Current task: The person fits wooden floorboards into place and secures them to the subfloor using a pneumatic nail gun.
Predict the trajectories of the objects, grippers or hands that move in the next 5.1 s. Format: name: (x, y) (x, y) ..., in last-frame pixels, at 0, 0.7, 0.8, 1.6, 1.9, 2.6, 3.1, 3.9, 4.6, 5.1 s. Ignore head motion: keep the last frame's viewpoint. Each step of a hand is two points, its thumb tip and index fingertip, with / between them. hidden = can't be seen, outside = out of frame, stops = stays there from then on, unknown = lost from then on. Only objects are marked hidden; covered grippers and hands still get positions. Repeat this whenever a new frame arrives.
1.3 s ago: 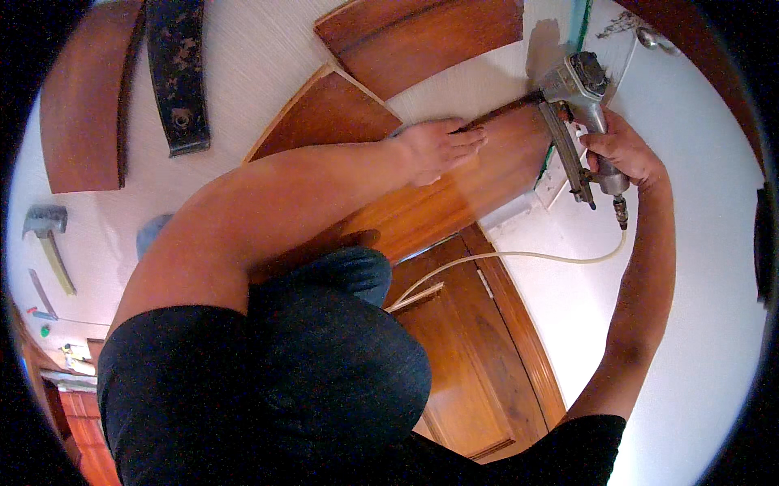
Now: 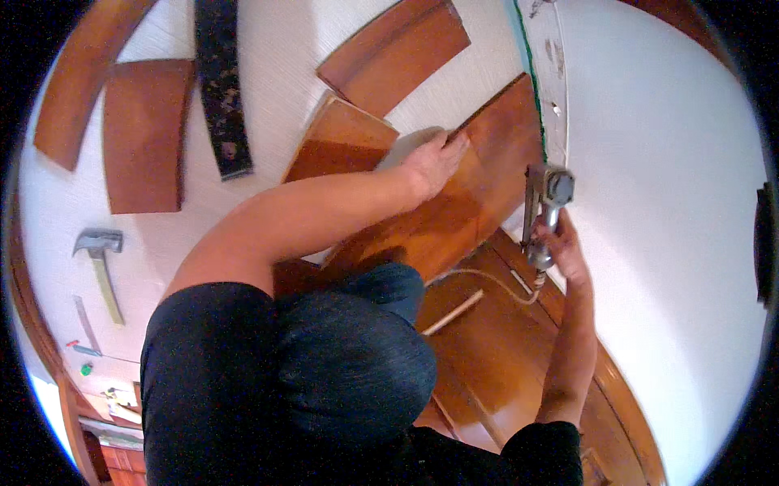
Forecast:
silver pneumatic nail gun: (548, 209) (499, 186) (496, 183) (498, 190) stops
short brown floorboard offcut: (341, 143) (344, 134) (340, 138) (380, 55) (393, 61) (171, 117) (154, 139) (145, 84) stops
short reddish-brown floorboard offcut: (393, 55) (393, 55) (393, 55) (438, 27) (434, 14) (182, 60) hidden hidden hidden hidden
left hand: (436, 178)/(456, 159) (350, 184)/(363, 124) (343, 172)/(350, 110) (407, 42)/outside (413, 62)/(370, 39) (139, 114)/(124, 91) (174, 86)/(164, 56) unknown
right hand: (537, 230)/(543, 203) (480, 185)/(509, 186) (478, 181)/(506, 182) (408, 266)/(432, 252) (411, 256)/(433, 240) (407, 251)/(432, 233) (404, 250)/(427, 235) (402, 252)/(424, 236) (442, 260)/(456, 244) (423, 263)/(436, 245)

